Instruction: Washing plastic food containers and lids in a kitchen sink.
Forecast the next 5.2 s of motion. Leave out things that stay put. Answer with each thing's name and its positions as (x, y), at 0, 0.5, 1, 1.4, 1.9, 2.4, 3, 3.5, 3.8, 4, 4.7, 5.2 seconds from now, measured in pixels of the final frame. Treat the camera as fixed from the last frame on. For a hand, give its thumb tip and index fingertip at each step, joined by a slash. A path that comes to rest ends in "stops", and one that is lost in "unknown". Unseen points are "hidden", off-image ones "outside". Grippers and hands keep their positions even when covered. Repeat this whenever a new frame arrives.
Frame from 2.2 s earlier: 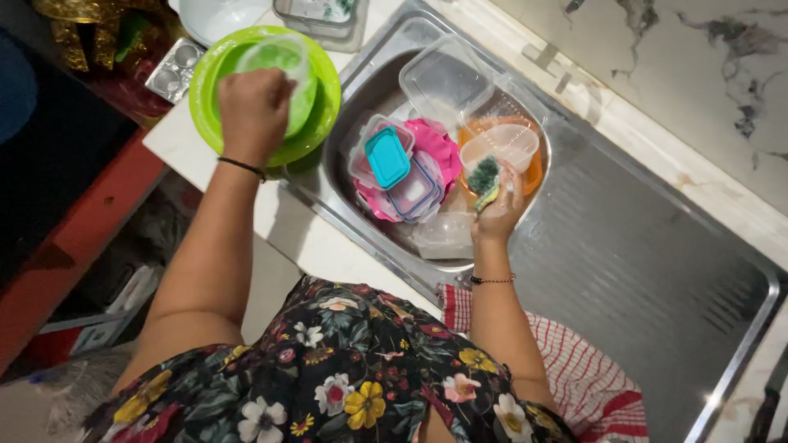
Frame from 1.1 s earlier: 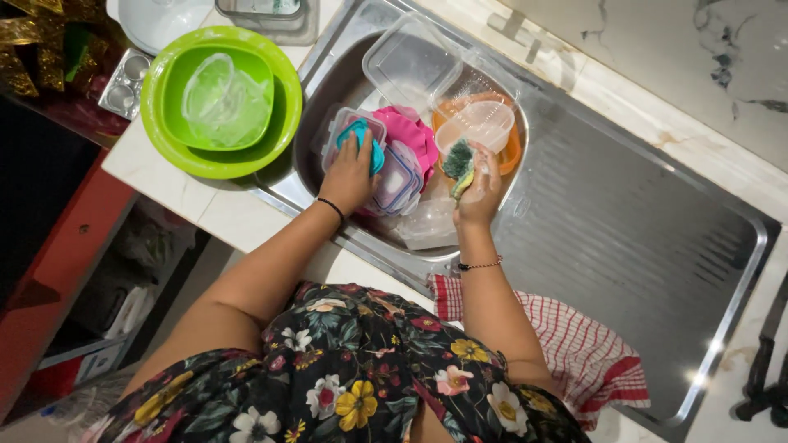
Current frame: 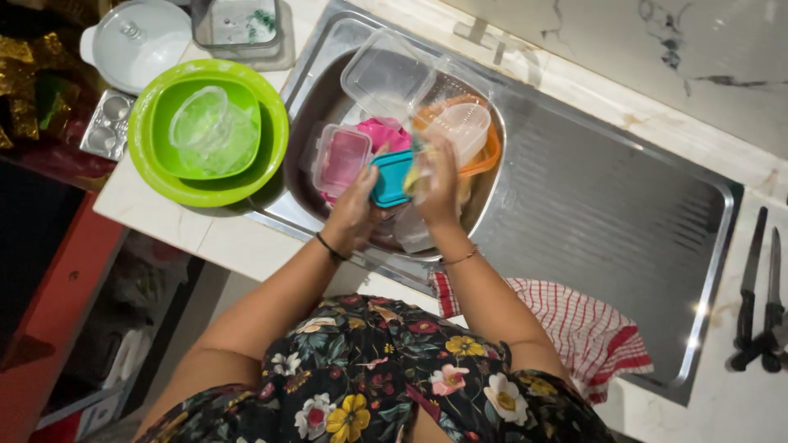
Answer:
yellow and green sponge: (415, 172) (397, 202) (402, 176) (425, 165) (399, 190) (417, 181) (392, 189) (427, 179) (437, 179) (410, 193) (407, 155) (402, 176)
teal plastic lid: (394, 178) (420, 166) (413, 157) (406, 172) (412, 169) (397, 165) (404, 161) (415, 150) (417, 152) (401, 158) (392, 157) (389, 151)
left hand: (373, 164)/(389, 147) (384, 168)/(400, 150) (379, 160)/(399, 152) (381, 163)/(397, 145) (377, 163)/(397, 153) (365, 160)/(388, 149) (368, 160)/(388, 156) (394, 151)/(408, 133) (386, 154)/(377, 126) (367, 151)/(379, 132) (368, 151)/(388, 148) (360, 145)/(380, 134)
right hand: (422, 154)/(423, 138) (394, 183)/(397, 173) (401, 191)/(410, 177) (428, 188)/(414, 161) (421, 204)/(399, 171) (419, 198)/(400, 179) (408, 212)/(386, 188) (418, 181)/(421, 156) (421, 173)/(428, 161) (408, 180)/(415, 170) (401, 175)/(385, 153) (416, 191)/(401, 157)

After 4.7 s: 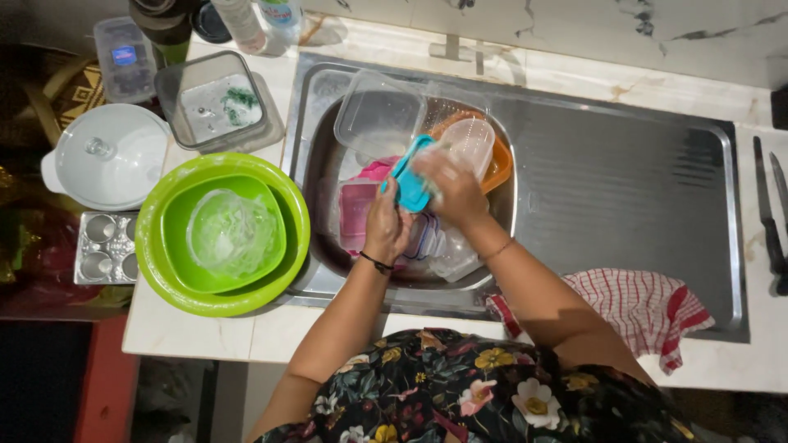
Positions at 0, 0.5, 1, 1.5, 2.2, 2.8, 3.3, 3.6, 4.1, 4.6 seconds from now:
yellow and green sponge: (428, 169) (428, 189) (426, 180) (451, 158) (411, 199) (441, 199) (507, 199) (502, 208) (503, 208) (426, 212)
teal plastic lid: (412, 175) (409, 170) (421, 174) (420, 179) (416, 169) (408, 171) (352, 211) (171, 193) (231, 199) (218, 231)
left hand: (388, 176)/(405, 168) (381, 173)/(395, 158) (392, 175)/(413, 168) (408, 186)/(412, 170) (394, 177)/(401, 162) (391, 171)/(398, 154) (339, 225)/(342, 196) (167, 202)/(154, 178) (215, 185)/(189, 165) (297, 234)/(291, 211)
right hand: (427, 189)/(409, 174) (445, 199)/(423, 172) (427, 198)/(407, 180) (448, 166)/(443, 145) (420, 201)/(406, 176) (441, 209)/(430, 186) (507, 199)/(504, 185) (502, 206)/(501, 192) (506, 209)/(504, 195) (433, 218)/(427, 197)

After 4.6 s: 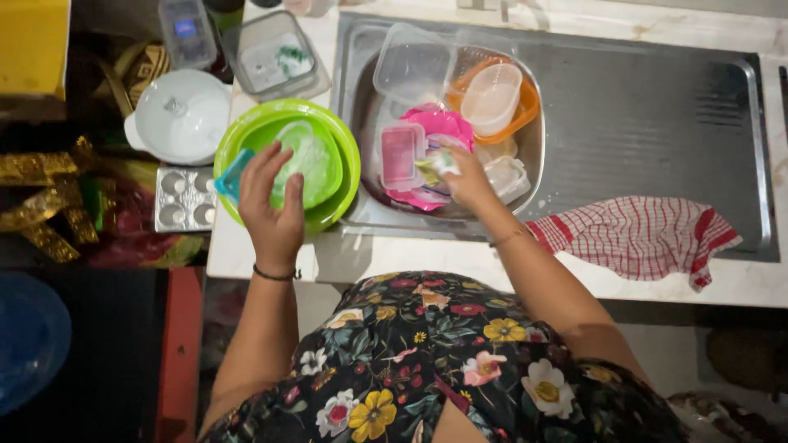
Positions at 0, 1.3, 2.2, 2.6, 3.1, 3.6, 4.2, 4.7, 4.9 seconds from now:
yellow and green sponge: (437, 165) (422, 168) (408, 197) (407, 200) (425, 170) (424, 208) (434, 211) (412, 197) (425, 164)
clear rectangular clip container: (403, 156) (410, 129) (418, 153) (422, 158) (417, 137) (422, 167) (426, 174) (419, 168) (424, 177)
left hand: (298, 177)/(290, 153) (390, 148)/(369, 117) (400, 148)/(391, 127) (403, 151)/(396, 131) (421, 166)/(383, 115) (399, 155)/(416, 148) (402, 169)/(422, 173) (390, 163)/(420, 167) (394, 166)/(425, 173)
right hand: (445, 171)/(438, 150) (435, 155)/(432, 147) (412, 195)/(408, 173) (412, 203)/(410, 188) (423, 184)/(430, 157) (432, 225)/(416, 203) (442, 222)/(427, 207) (428, 192)/(420, 193) (432, 161)/(430, 164)

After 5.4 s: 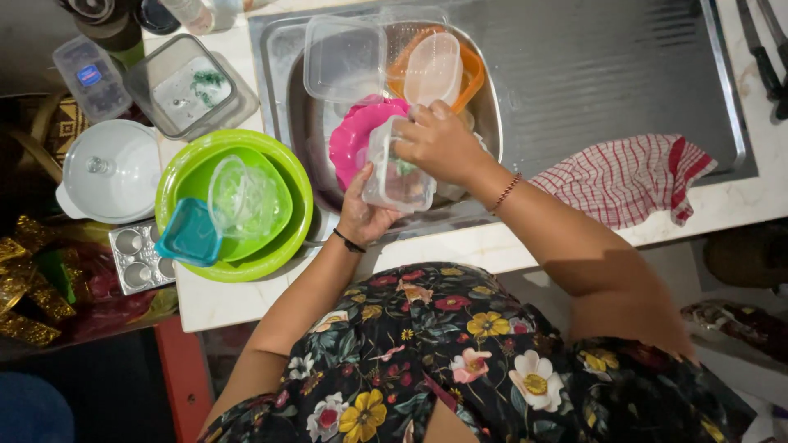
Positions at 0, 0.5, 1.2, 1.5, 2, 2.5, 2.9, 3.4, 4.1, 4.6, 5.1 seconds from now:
yellow and green sponge: (403, 158) (387, 182) (409, 152) (405, 186) (444, 153) (395, 179) (395, 174) (423, 160) (386, 155) (422, 168) (437, 135)
clear rectangular clip container: (399, 166) (390, 158) (405, 168) (390, 156) (396, 179) (400, 166) (398, 167) (397, 166) (392, 143) (384, 132) (405, 166)
left hand: (367, 165)/(399, 162) (363, 169)/(382, 163) (388, 179)/(394, 149) (377, 163)/(358, 121) (354, 159)/(368, 157) (374, 149)/(383, 168) (366, 155)/(374, 173) (355, 154)/(366, 161) (357, 134)/(370, 130) (334, 133)/(353, 126) (363, 148)/(378, 147)
right hand: (406, 152)/(407, 150) (399, 196)/(396, 185) (422, 152)/(404, 144) (398, 204)/(395, 191) (436, 168)/(433, 146) (393, 180)/(397, 157) (387, 179)/(385, 149) (408, 149)/(401, 137) (387, 182)/(368, 164) (399, 193)/(386, 177) (431, 132)/(418, 121)

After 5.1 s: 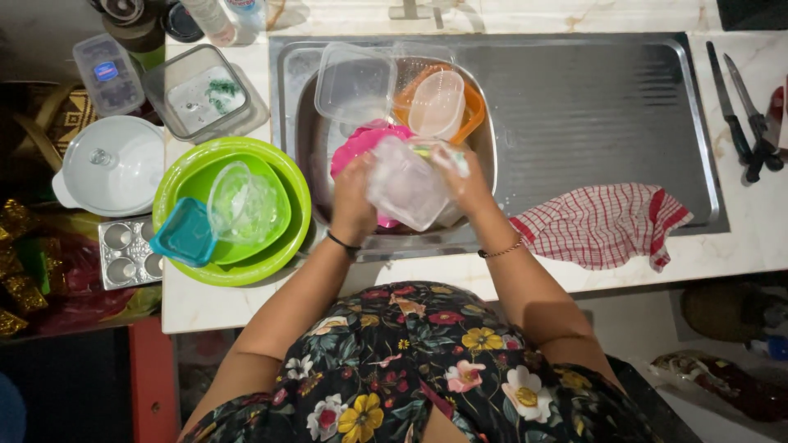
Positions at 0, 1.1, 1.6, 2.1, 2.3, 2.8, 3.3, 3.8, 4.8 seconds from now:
yellow and green sponge: (441, 156) (418, 159) (402, 174) (394, 183) (420, 172) (398, 197) (416, 170) (412, 176) (409, 185)
clear rectangular clip container: (408, 183) (392, 174) (388, 175) (387, 176) (381, 173) stops
left hand: (369, 162)/(383, 163) (355, 154)/(371, 148) (351, 155)/(366, 148) (355, 156)/(371, 151) (337, 153)/(355, 146) (347, 161)/(362, 156) (346, 161)/(359, 159) (341, 161)/(354, 157) (341, 159)/(353, 161)
right hand: (435, 153)/(424, 142) (398, 175)/(397, 152) (395, 168)/(395, 157) (389, 179)/(395, 168) (412, 169)/(420, 155) (378, 186)/(385, 179) (397, 162)/(408, 158) (399, 168)/(407, 164) (398, 176)/(407, 168)

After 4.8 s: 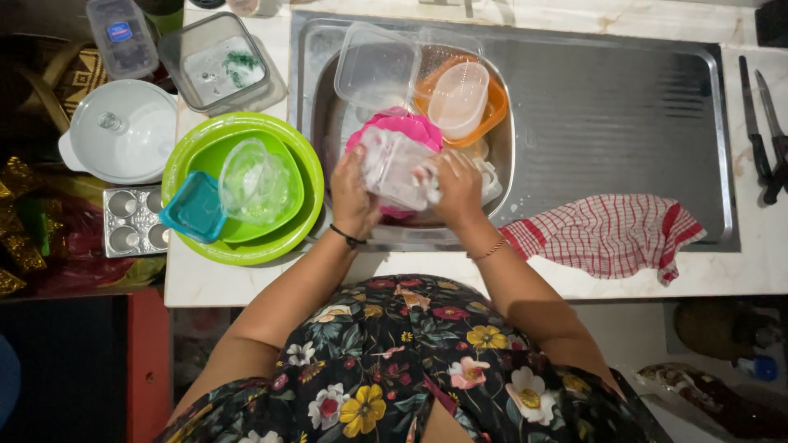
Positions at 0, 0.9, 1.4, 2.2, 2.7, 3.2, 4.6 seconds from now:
yellow and green sponge: (427, 181) (456, 187) (465, 187) (460, 188) (457, 189) (454, 189) (443, 181)
clear rectangular clip container: (398, 167) (418, 191) (279, 163) (244, 174) (249, 181) (254, 184) (233, 165)
left hand: (361, 149)/(373, 152) (386, 175)/(384, 188) (274, 190)/(245, 205) (250, 195)/(222, 194) (274, 232)/(254, 200) (277, 234)/(256, 201) (381, 133)/(362, 132)
right hand: (417, 172)/(427, 164) (437, 163)/(421, 155) (464, 166)/(460, 168) (467, 165)/(461, 167) (463, 167)/(457, 169) (461, 166)/(455, 170) (433, 156)/(432, 154)

